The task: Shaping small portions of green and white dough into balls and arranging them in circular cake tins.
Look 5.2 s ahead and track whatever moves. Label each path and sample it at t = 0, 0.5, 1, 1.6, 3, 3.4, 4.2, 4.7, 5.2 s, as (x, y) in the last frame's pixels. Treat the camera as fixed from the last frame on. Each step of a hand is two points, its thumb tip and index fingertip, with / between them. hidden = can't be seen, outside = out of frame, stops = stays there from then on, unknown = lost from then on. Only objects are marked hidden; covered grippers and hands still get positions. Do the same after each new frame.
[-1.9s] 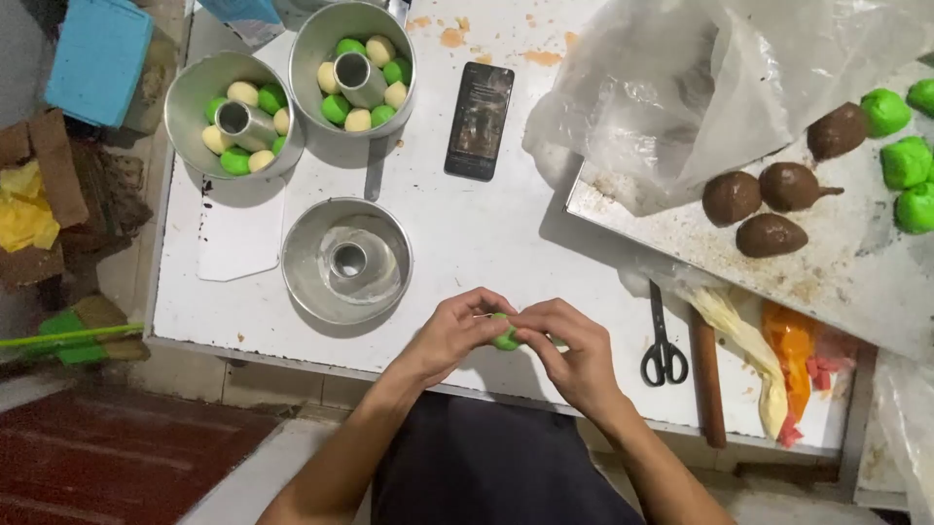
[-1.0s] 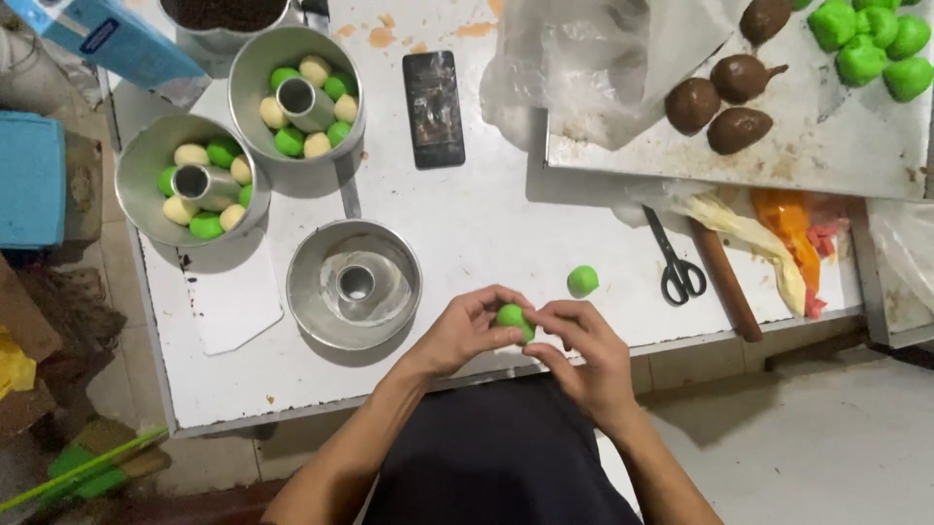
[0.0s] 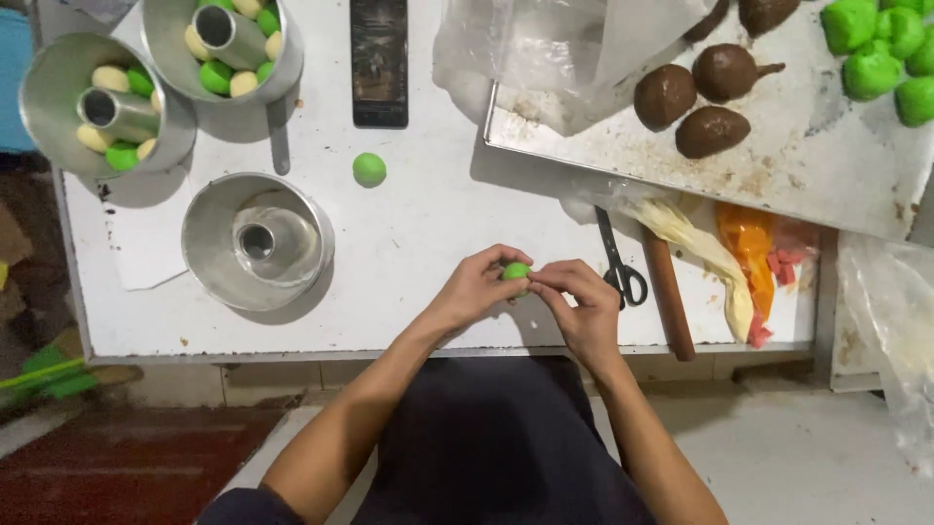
green dough ball: (515, 273) (493, 294) (470, 283) (443, 172) stops
green dough ball: (916, 99) (916, 99) (916, 99) outside (421, 295) (400, 321) (405, 340) (410, 356) (385, 398)
green dough ball: outside outside outside outside (496, 299) (516, 317) (514, 300) (513, 288) (513, 288)
left hand: (530, 286)/(529, 261) (505, 312)/(507, 278) (472, 298)/(480, 262) (544, 226)/(542, 203) (454, 322)/(434, 319) (407, 326)/(404, 313) (435, 279)/(423, 278) (414, 373)/(416, 333) (373, 426)/(391, 383)
right hand: (530, 284)/(530, 272) (507, 315)/(501, 293) (501, 285)/(500, 272) (923, 95)/outside (462, 330)/(473, 307) (496, 318)/(503, 311) (493, 272)/(503, 266) (407, 373)/(397, 369) (378, 455)/(368, 404)

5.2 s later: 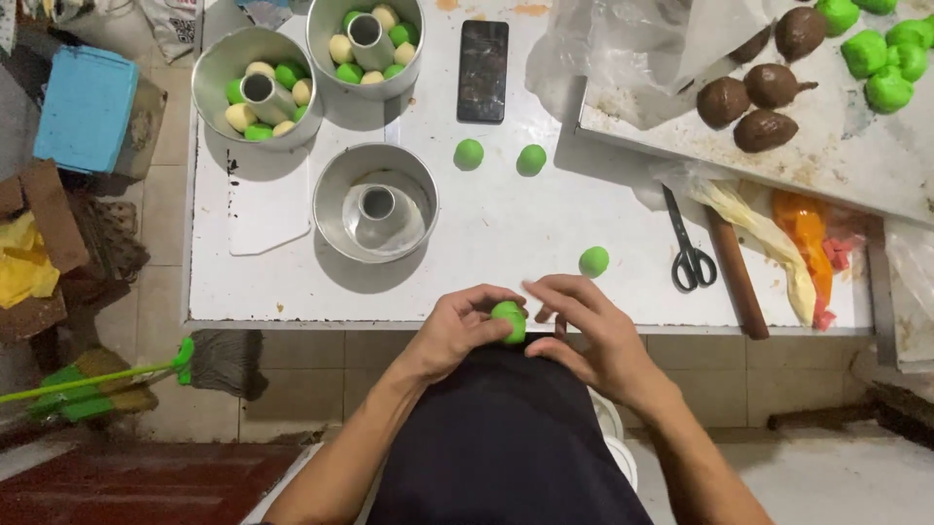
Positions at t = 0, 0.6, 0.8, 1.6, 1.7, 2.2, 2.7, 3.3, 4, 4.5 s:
green dough ball: (506, 322) (501, 243) (491, 187) stops
green dough ball: (594, 261) (594, 261) (594, 261) (632, 241) (622, 240) (643, 245) (586, 199) stops
green dough ball: (887, 90) (887, 90) (887, 90) (887, 90) (887, 90) (887, 90) (887, 90) (752, 187) (585, 249) (543, 256)
green dough ball: (908, 60) (908, 60) (908, 60) (908, 60) (908, 60) (908, 60) (908, 60) (908, 60) (913, 146) (578, 265)
left hand: (514, 328)/(520, 300) (522, 258)/(504, 224) (537, 204)/(519, 184) (676, 233)/(660, 216) (670, 219)/(654, 208) (691, 224)/(677, 213) (642, 190)/(613, 159) (865, 133)/(819, 124) (641, 226)/(633, 218) (559, 255)/(541, 255)
right hand: (530, 341)/(530, 284) (575, 288)/(578, 246) (648, 287)/(665, 256) (688, 224)/(679, 216) (690, 227)/(704, 176) (723, 203)/(721, 188) outside (857, 135)/(889, 105) (912, 128)/outside (565, 266)/(583, 244)

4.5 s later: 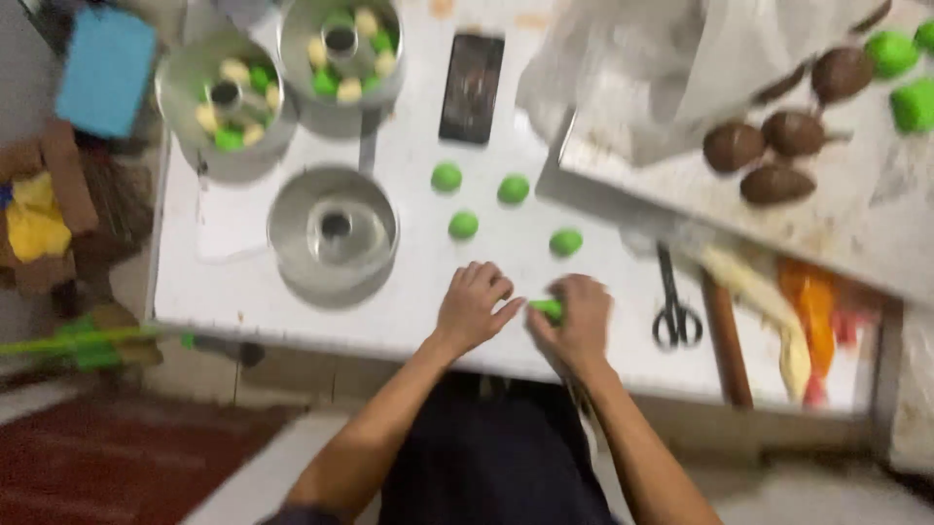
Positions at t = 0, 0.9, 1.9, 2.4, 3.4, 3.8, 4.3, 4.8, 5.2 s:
green dough ball: (514, 295) (454, 292) (475, 326) (467, 379) (472, 398) (480, 326) (516, 238) stops
green dough ball: (547, 309) (576, 308) (554, 331) (539, 346) (539, 346) (539, 346) (556, 332) (522, 384) (522, 372)
left hand: (522, 302)/(503, 299) (466, 295)/(457, 279) (476, 348)/(477, 321) (465, 434)/(475, 384) (459, 453)/(480, 392) (480, 365)/(477, 326) (563, 350)/(570, 325) (519, 408)/(540, 370) (531, 393)/(540, 364)
right hand: (529, 312)/(551, 292) (556, 299)/(575, 292) (483, 365)/(497, 320) (462, 424)/(460, 411) (476, 423)/(469, 413) (511, 392)/(523, 345) (579, 371)/(596, 347) (537, 393)/(538, 381) (542, 392)/(538, 383)

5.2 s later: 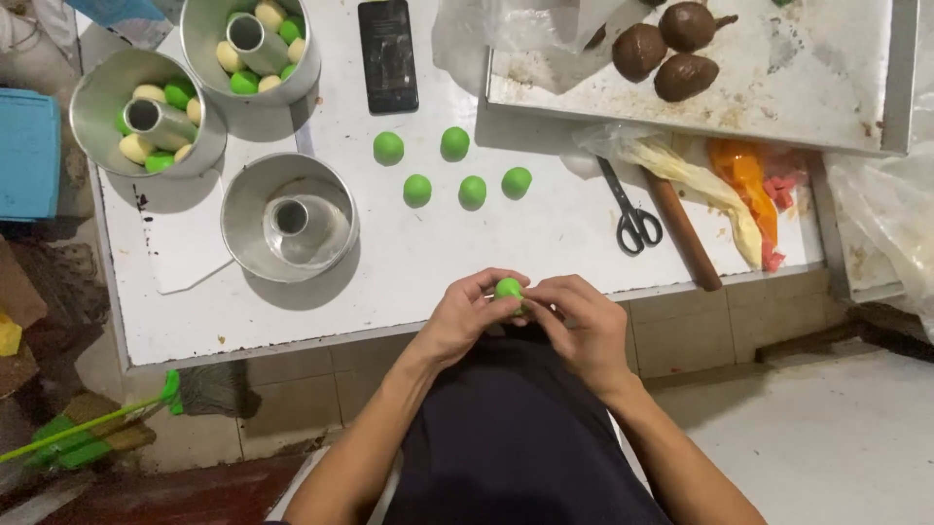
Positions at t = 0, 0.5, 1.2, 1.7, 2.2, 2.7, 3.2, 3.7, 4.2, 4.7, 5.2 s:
green dough ball: (508, 292) (453, 102) (450, 95) stops
green dough ball: outside outside outside outside (713, 38) (459, 275) (454, 266) (449, 256) (440, 266) (431, 277) (432, 268)
green dough ball: outside outside outside outside (766, 29) (546, 257) (568, 236) (552, 256) (553, 259) (555, 261) (543, 255)
left hand: (520, 307)/(523, 284) (471, 124)/(457, 83) (409, 112)/(403, 82) outside (619, 138)/(603, 109) (481, 269)/(464, 260) (478, 204)/(451, 174) (400, 23)/outside (486, 252)/(474, 242) (450, 270)/(441, 268) (469, 245)/(457, 245)
right hand: (530, 302)/(523, 293) (662, 212)/(675, 174) outside outside (728, 69)/(730, 15) (539, 259)/(538, 239) (540, 245)/(562, 225) (528, 269)/(536, 243) (510, 250)/(518, 242) (535, 262)/(539, 250) (506, 236)/(515, 227)

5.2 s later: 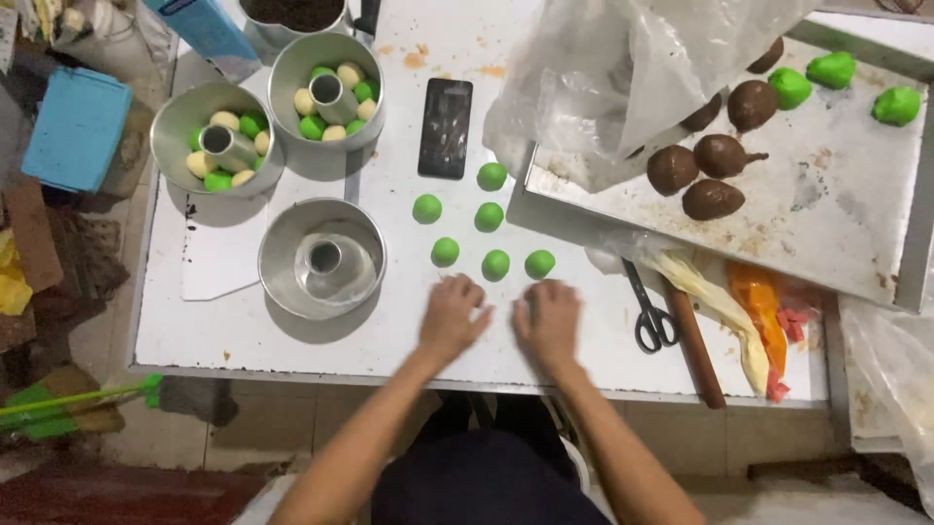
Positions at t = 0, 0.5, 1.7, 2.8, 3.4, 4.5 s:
green dough ball: (442, 331) (446, 323) (464, 268) (449, 240) (385, 174) (385, 174)
green dough ball: (551, 341) (539, 333) hidden hidden (550, 312) (472, 271)
left hand: (482, 314)/(470, 311) (460, 331)/(452, 317) (452, 264)/(477, 255) (449, 234)/(452, 219) (512, 276)/(525, 253) (483, 284)/(492, 261)
right hand: (518, 312)/(528, 305) (520, 336)/(530, 318) (474, 274)/(470, 262) (486, 246)/(477, 225) (600, 321)/(601, 298) (491, 282)/(486, 267)

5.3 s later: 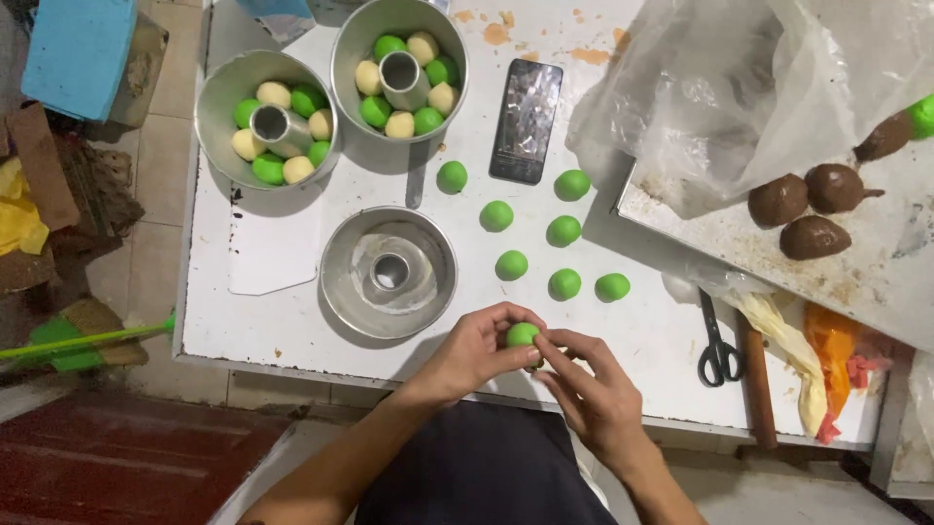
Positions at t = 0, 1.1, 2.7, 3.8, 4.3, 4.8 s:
green dough ball: (522, 340) (376, 166) hidden hidden hidden (500, 184)
white dough piece: hidden hidden outside (910, 427) (856, 400) (631, 365)
clear plastic sheet: (916, 416) (916, 416) outside outside outside hidden
left hand: (541, 358)/(545, 331) (396, 168)/(368, 156) (866, 355)/(874, 342) outside (889, 409)/(872, 405) (659, 390)/(654, 364)
right hand: (546, 369)/(542, 341) (592, 346)/(608, 315) outside outside outside unknown

